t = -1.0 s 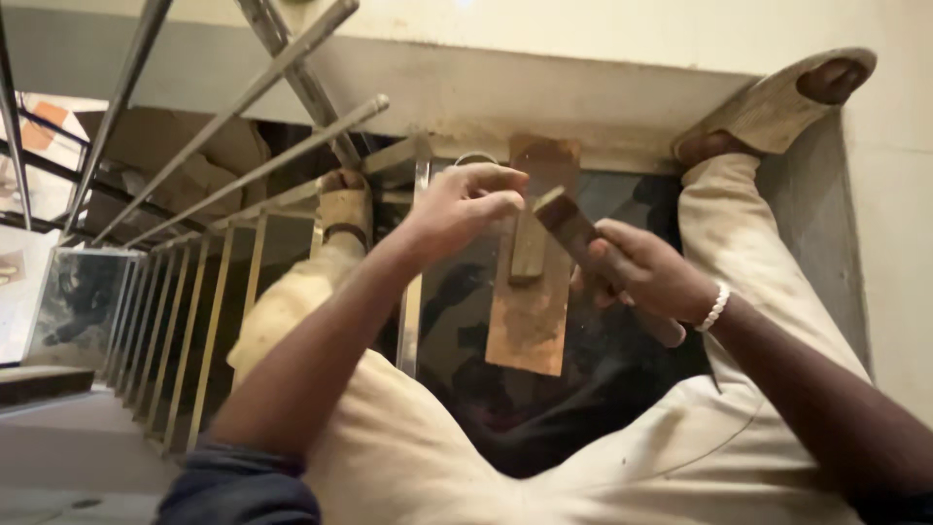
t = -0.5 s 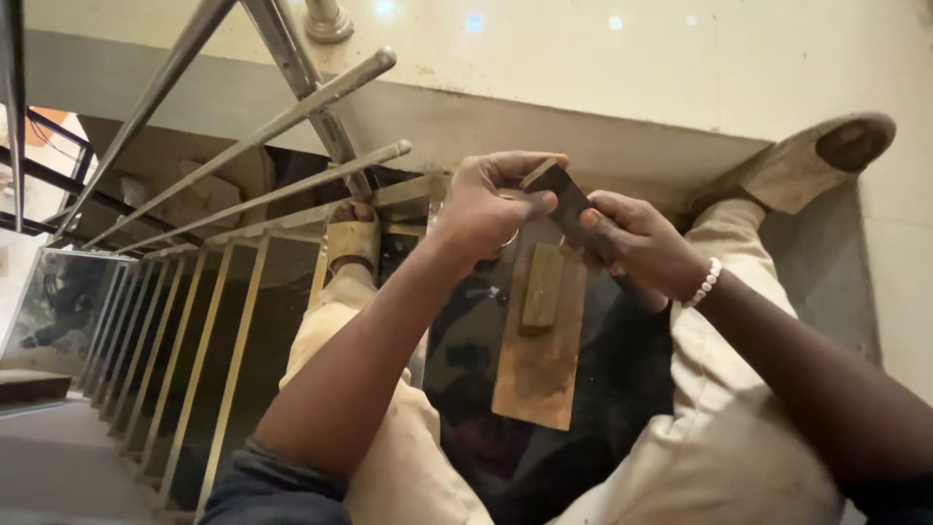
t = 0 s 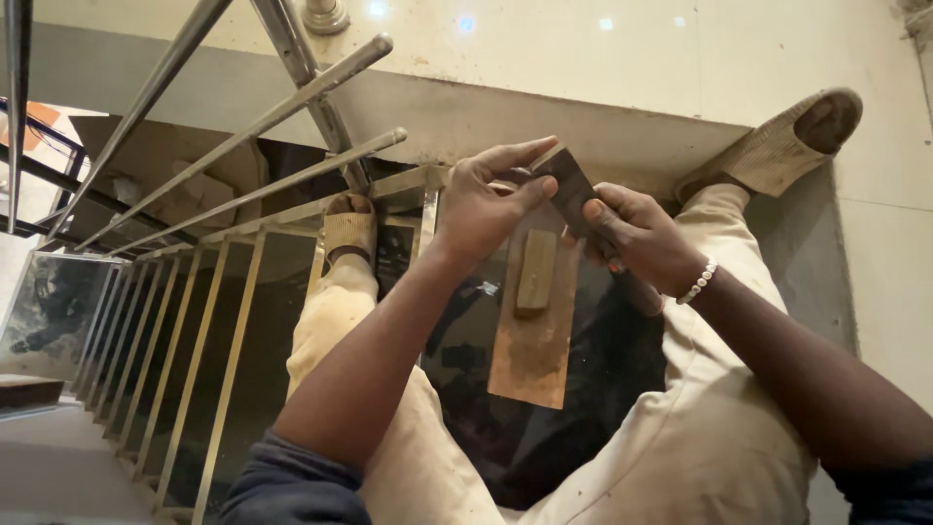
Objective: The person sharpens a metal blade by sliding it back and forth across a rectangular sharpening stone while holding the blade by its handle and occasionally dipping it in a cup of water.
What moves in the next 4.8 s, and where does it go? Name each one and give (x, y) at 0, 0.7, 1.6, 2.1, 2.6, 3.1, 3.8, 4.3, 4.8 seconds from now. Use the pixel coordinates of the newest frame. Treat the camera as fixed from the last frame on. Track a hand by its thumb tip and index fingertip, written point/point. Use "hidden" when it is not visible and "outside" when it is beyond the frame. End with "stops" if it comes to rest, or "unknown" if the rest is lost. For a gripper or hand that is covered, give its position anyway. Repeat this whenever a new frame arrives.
left hand: (553, 184)/(549, 140) (556, 186)/(552, 151) (533, 197)/(547, 139) (535, 202)/(550, 144) (543, 206)/(550, 128) (540, 195)/(544, 154) (541, 163)/(546, 168) (555, 179)/(557, 171) (550, 172)/(549, 156)
right hand: (588, 203)/(573, 215) (583, 208)/(569, 215) (584, 207)/(571, 211) (592, 201)/(581, 208) (582, 205)/(574, 210) (586, 203)/(581, 207) (572, 213)/(578, 207) (576, 216)/(570, 204) (565, 215)/(553, 220)

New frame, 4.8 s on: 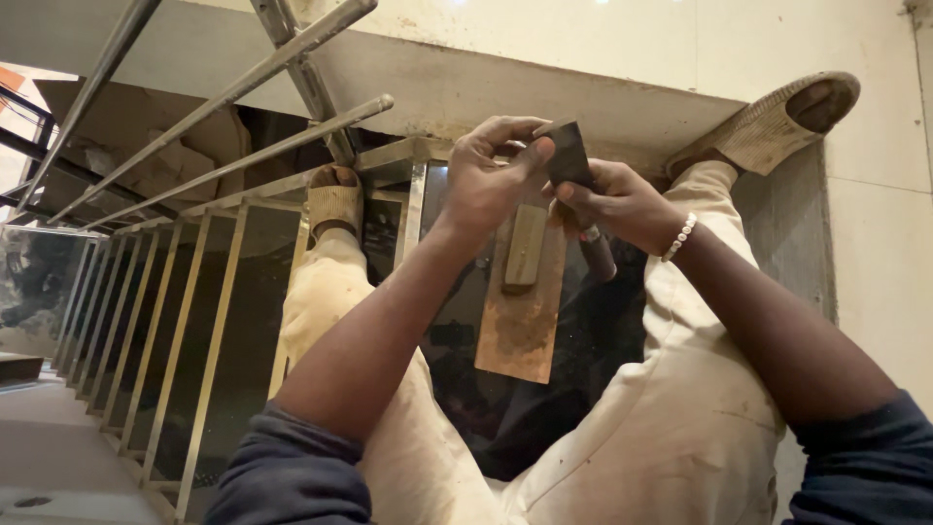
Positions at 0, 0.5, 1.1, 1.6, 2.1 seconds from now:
left hand: (549, 144)/(548, 128) (547, 149)/(545, 127) (540, 163)/(546, 135) (541, 163)/(543, 135) (548, 147)/(541, 143)

